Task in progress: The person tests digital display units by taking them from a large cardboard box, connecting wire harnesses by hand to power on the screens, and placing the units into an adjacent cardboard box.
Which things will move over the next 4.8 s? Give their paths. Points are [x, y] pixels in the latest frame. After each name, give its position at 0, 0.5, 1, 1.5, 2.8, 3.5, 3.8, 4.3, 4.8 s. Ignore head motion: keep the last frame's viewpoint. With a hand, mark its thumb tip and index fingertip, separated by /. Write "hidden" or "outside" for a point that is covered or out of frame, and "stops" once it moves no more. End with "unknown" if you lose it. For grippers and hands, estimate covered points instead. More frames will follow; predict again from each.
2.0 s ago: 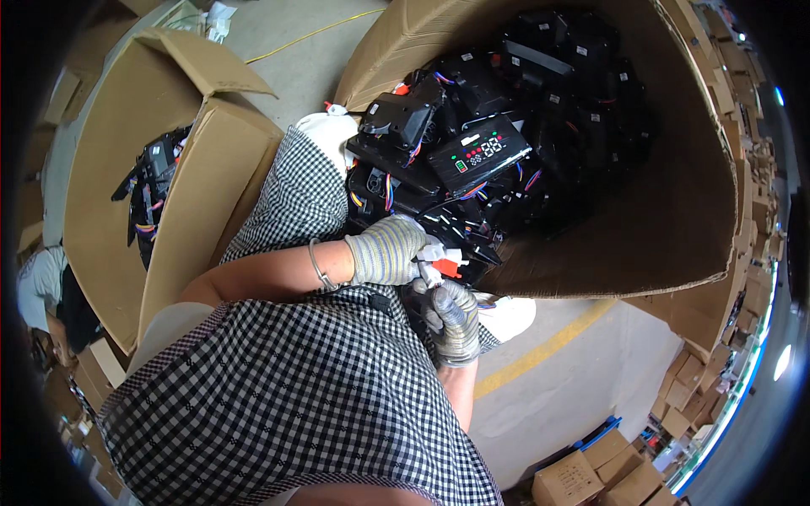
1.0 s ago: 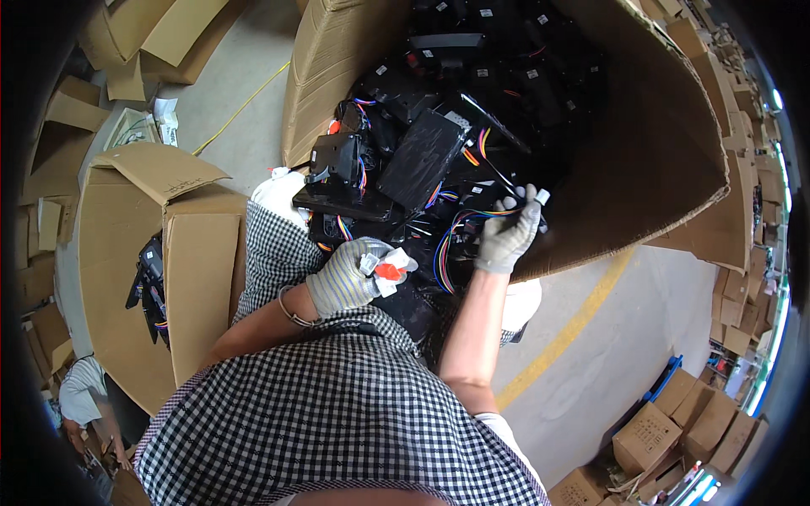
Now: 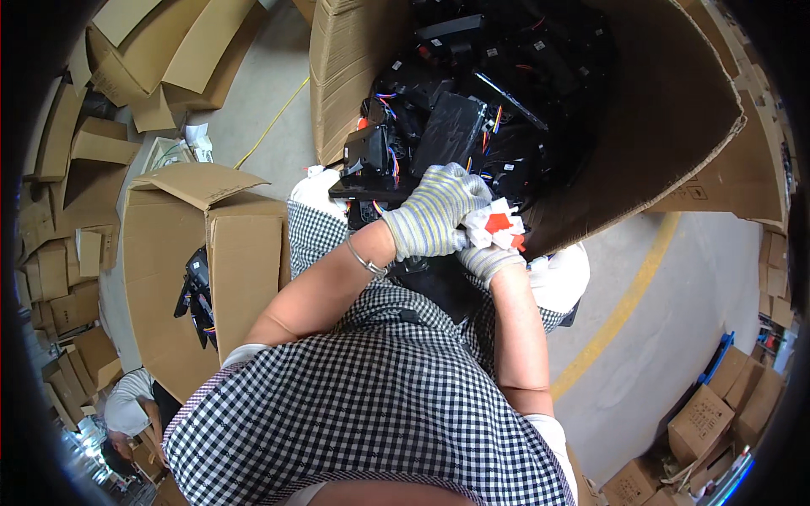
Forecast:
bunch of black display units with red and white wire connectors: [495, 226] [455, 207] [458, 213] [443, 224] [431, 207] [440, 239] [438, 244] [434, 240] [394, 308]
test power cable with white plug: [545, 190] [525, 208] [488, 220] [469, 227] [471, 208] [473, 241] [471, 246] [458, 236] [451, 128]
left hand: [474, 234]/[485, 202] [460, 223]/[466, 200] [464, 227]/[465, 212] [447, 235]/[451, 222] [440, 219]/[443, 207] [444, 246]/[458, 223] [440, 260]/[454, 227] [434, 251]/[451, 228] [393, 308]/[417, 291]
right hand: [452, 236]/[456, 219] [530, 220]/[516, 215] [503, 226]/[501, 227] [479, 232]/[474, 232] [484, 216]/[478, 211] [484, 251]/[478, 265] [484, 257]/[477, 269] [468, 242]/[461, 261] [449, 127]/[480, 121]

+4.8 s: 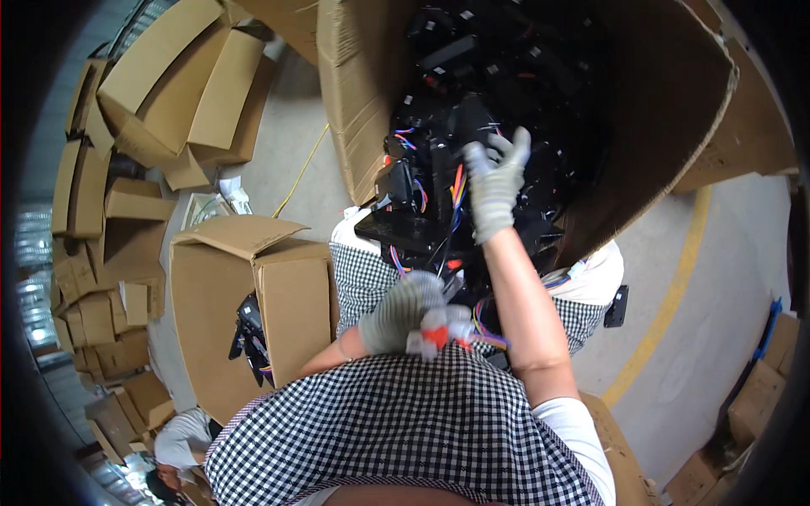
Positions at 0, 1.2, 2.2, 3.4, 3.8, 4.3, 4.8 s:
bunch of black display units with red and white wire connectors: [439, 333] [514, 312] [402, 305] [465, 250] [436, 211] [330, 312] [374, 288]
test power cable with white plug: [473, 151] hidden [515, 110] [483, 373] [470, 385] [431, 256] [408, 279]
left hand: [438, 332]/[460, 315] [505, 328]/[516, 309] [413, 320]/[424, 306] [474, 283]/[484, 277] [451, 213]/[474, 200] [342, 313]/[365, 291] [405, 302]/[400, 275]
right hand: [471, 150]/[501, 139] [485, 307]/[487, 281] [509, 111]/[512, 124] [486, 383]/[491, 373] [472, 396]/[480, 390] [446, 261]/[450, 254] [413, 282]/[419, 287]

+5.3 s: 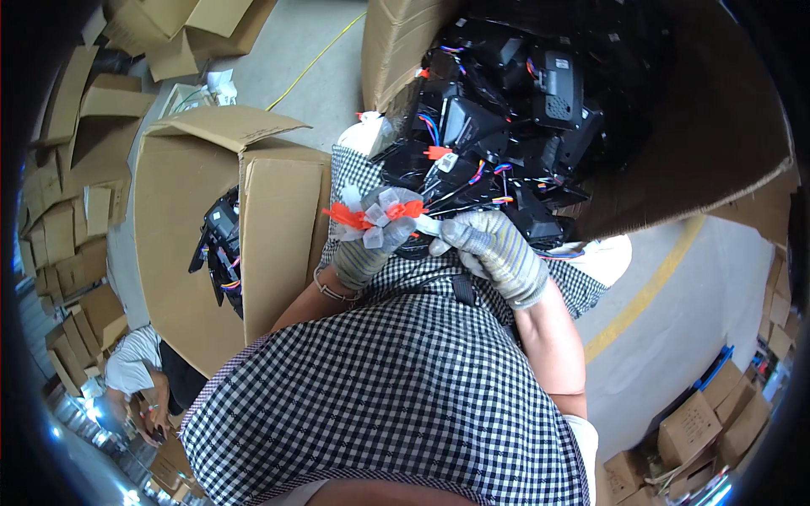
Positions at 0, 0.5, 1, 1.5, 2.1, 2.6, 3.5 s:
bunch of black display units with red and white wire connectors: [376, 218] [381, 222] [389, 249] [407, 242] [433, 238] [366, 197] [442, 203]
test power cable with white plug: [428, 225] [432, 229] [435, 258] [448, 254] [553, 183] [520, 166] [420, 268]
left hand: [415, 220]/[410, 202] [415, 219]/[414, 211] [417, 257]/[423, 247] [431, 258]/[443, 236] [446, 244]/[448, 240] [398, 198]/[407, 197] [453, 225]/[454, 207]
right hand: [448, 221]/[436, 249] [451, 229]/[441, 235] [526, 147]/[552, 140] [462, 168]/[456, 152] [555, 198]/[544, 203] [531, 172]/[528, 166] [434, 277]/[434, 271]

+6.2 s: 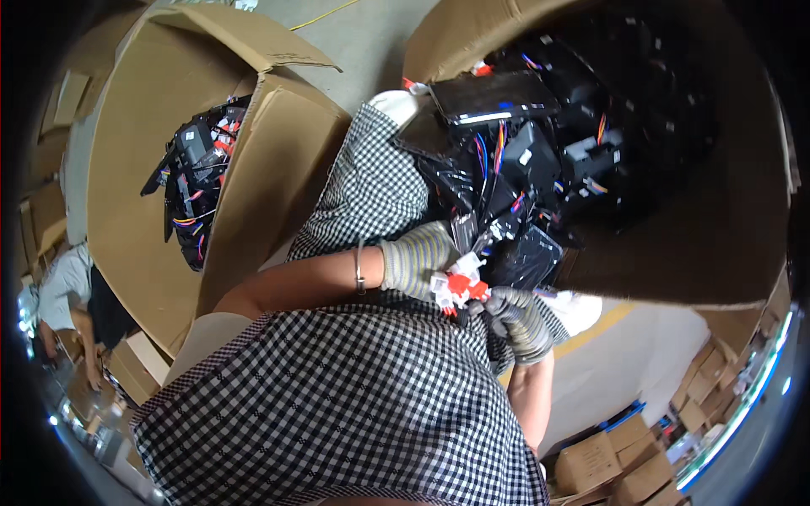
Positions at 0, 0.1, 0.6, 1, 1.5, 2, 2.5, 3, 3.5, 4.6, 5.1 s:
bunch of black display units with red and white wire connectors: [461, 286] [467, 282] [484, 280] [481, 276] [543, 194] [507, 103] [152, 138] [110, 161] [199, 143] stops
test power cable with white plug: [482, 299] [482, 298] [509, 301] [531, 303] [562, 306] [458, 303] [431, 166] [386, 182] [380, 201] [435, 229] [465, 276]
black digital display unit with cable: hidden hidden hidden hidden hidden hidden [519, 115] [461, 162] [431, 162] [481, 190] [467, 193]
left hand: [468, 265]/[468, 270] [469, 269]/[464, 273] [488, 292]/[479, 281] [478, 296]/[472, 276] [534, 241]/[540, 232] outside unknown
right hand: [492, 298]/[481, 307] [491, 296]/[484, 303] [500, 296]/[492, 296] [496, 293]/[488, 293] [553, 310]/[532, 307] [466, 314]/[451, 299] [438, 175]/[439, 170] [406, 193]/[407, 183] [402, 215]/[404, 204] [453, 240]/[440, 255] [474, 278]/[459, 295]

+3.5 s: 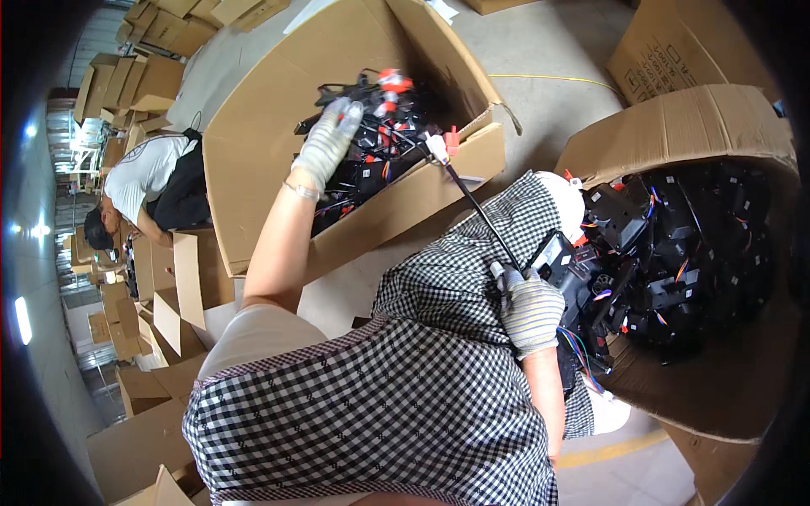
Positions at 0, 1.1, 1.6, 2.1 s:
test power cable with white plug: [497, 269] [545, 309] [536, 358] [533, 357]
black digital display unit with cable: [552, 259] [587, 296] [570, 295] [568, 293]
left hand: [368, 113]/[362, 103] [531, 300]/[549, 281] [523, 350]/[550, 333] [519, 352]/[546, 332]
right hand: [509, 289]/[514, 282] [554, 322]/[535, 331] [543, 363]/[523, 372] [539, 361]/[523, 376]

